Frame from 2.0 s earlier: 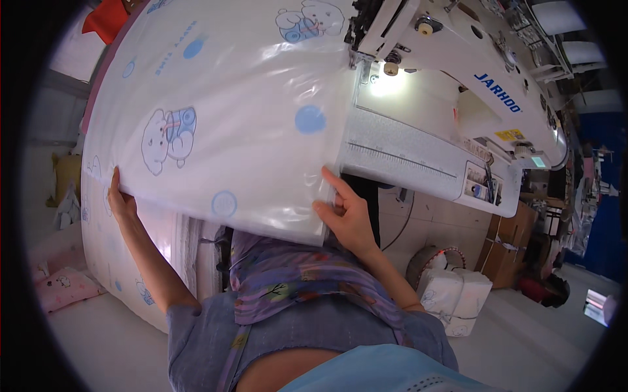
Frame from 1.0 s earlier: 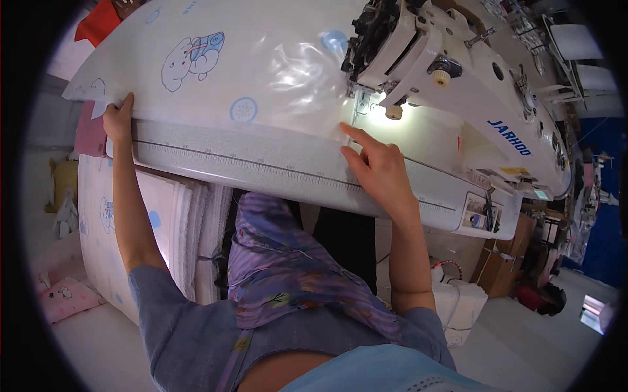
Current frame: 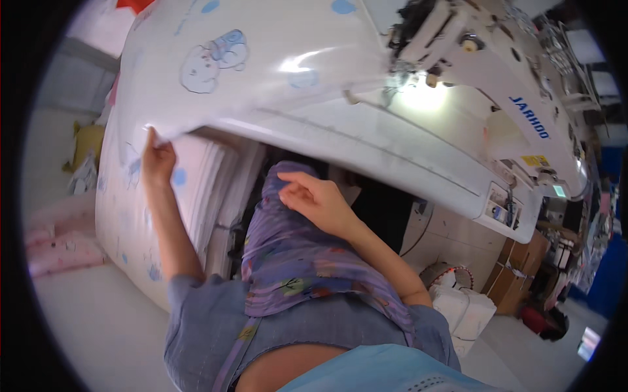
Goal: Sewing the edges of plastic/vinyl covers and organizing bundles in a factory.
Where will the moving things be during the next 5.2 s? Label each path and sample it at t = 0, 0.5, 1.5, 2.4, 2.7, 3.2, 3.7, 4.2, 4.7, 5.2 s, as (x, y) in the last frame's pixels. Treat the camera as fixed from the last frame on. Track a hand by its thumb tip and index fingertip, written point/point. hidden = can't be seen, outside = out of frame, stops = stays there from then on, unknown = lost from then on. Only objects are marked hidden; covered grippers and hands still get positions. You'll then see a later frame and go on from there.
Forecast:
white vinyl cover with blue puppy print: (231, 39) (202, 145) (237, 141) (249, 121) (250, 131) (250, 142) (250, 108) (266, 67) (278, 43) (288, 21)
left hand: (150, 129)/(153, 128) (258, 261)/(273, 261) (379, 128)/(384, 100) (353, 113)/(359, 97) (157, 208)/(158, 198) (115, 224)/(128, 201) (125, 188)/(132, 183) (136, 141)/(139, 140) (146, 108)/(146, 108) (166, 69)/(153, 86)
right hand: (287, 198)/(281, 177) (244, 220)/(243, 220) (309, 257)/(305, 247) (332, 197)/(328, 184) (316, 252)/(311, 239) (328, 254)/(355, 214) (326, 249)/(343, 209) (346, 191)/(362, 154) (362, 167)/(366, 138) (363, 128)/(369, 100)

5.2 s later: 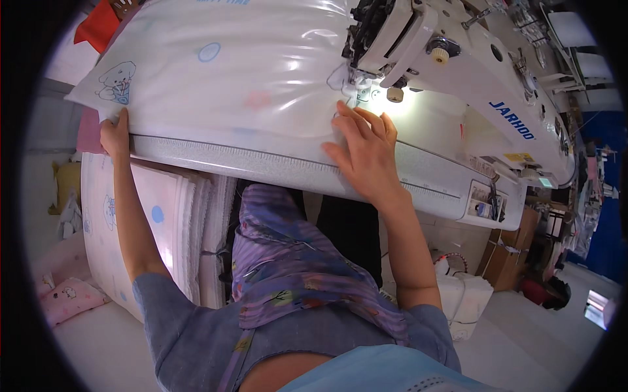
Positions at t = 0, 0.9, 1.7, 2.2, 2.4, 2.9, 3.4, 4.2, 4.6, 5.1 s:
white vinyl cover with blue puppy print: (235, 39) (195, 85) (187, 108) (186, 135) (198, 153) (206, 139) (213, 148) (208, 137) (216, 108) (224, 72)
left hand: (126, 107)/(117, 126) (167, 209)/(164, 216) (266, 240)/(266, 237) (334, 115)/(347, 98) (342, 124)/(346, 100) (342, 137)/(347, 112) (170, 254)/(169, 243) (116, 233)/(120, 227) (118, 201)/(120, 200) (118, 156)/(119, 158)
right hand: (326, 147)/(329, 116) (345, 125)/(357, 98) (243, 191)/(240, 186) (243, 229)/(240, 218) (283, 252)/(278, 240) (301, 236)/(294, 226) (300, 273)/(293, 261) (304, 265)/(310, 227) (314, 235)/(323, 194) (326, 197)/(331, 159)

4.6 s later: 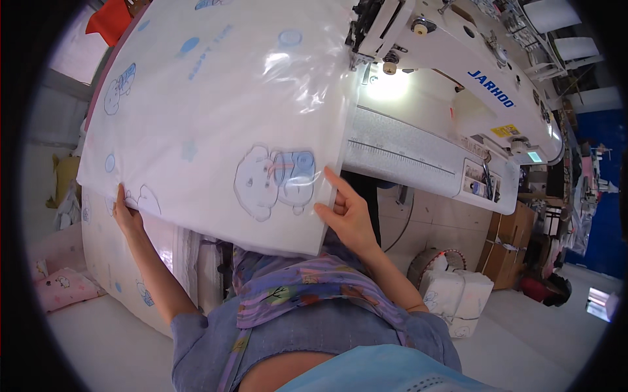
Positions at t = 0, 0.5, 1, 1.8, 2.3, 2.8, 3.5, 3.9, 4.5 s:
white vinyl cover with blue puppy print: (228, 93) (237, 61) (243, 32) (242, 21) (193, 99) (212, 158) (220, 156) (217, 137) (227, 126)
left hand: (121, 186)/(123, 185) (126, 140)/(126, 143) (137, 92)/(127, 108) (152, 62)/(141, 70) (202, 223)/(193, 212) (341, 110)/(341, 88) (346, 115)/(345, 86) (347, 122)/(346, 95) (156, 239)/(149, 253)
right hand: (318, 208)/(327, 171) (330, 170)/(334, 138) (350, 128)/(346, 111) (347, 127)/(347, 108) (261, 212)/(259, 187) (292, 238)/(288, 230) (294, 246)/(291, 236) (302, 207)/(300, 191) (297, 228)/(297, 222)

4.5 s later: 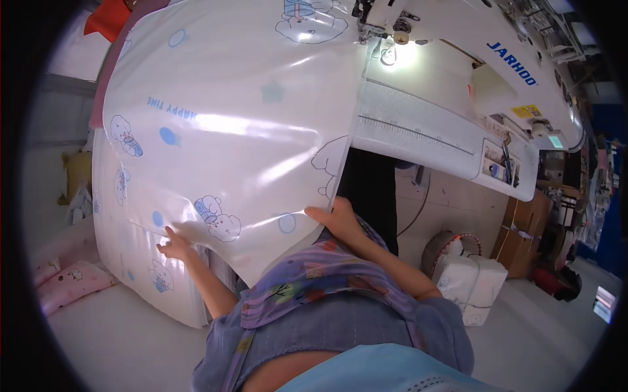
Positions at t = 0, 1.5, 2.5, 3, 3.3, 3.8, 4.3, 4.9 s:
white vinyl cover with blue puppy print: (234, 108) (237, 75) (235, 57) (243, 28) (251, 8) (261, 4) (260, 0) outside
left hand: (166, 225)/(160, 240) (226, 180)/(198, 156) (318, 222)/(331, 214) (320, 188)/(328, 180) (324, 156)/(331, 145) (323, 115)/(344, 101) (320, 114)/(347, 102) (331, 84)/(355, 73)
right hand: (308, 210)/(308, 204) (327, 164)/(322, 150) (352, 88)/(357, 68) (352, 82)/(361, 57) (351, 92)/(357, 65) (353, 78)/(357, 58) (355, 75)/(354, 58) (370, 80)/(357, 61)

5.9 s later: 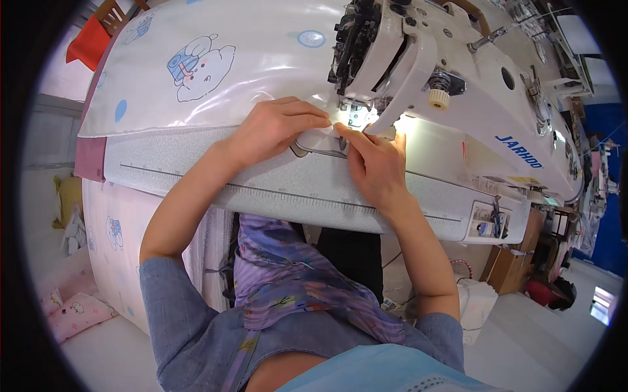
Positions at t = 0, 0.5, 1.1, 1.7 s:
white vinyl cover with blue puppy print: (228, 27) (232, 24) (178, 92) (185, 148)
left hand: (301, 131)/(326, 123) (232, 93)/(266, 73) (189, 193)/(218, 160) (243, 241)/(256, 222)
right hand: (353, 145)/(339, 123) (362, 145)/(352, 129) (262, 263)/(251, 221) (271, 247)/(272, 207)

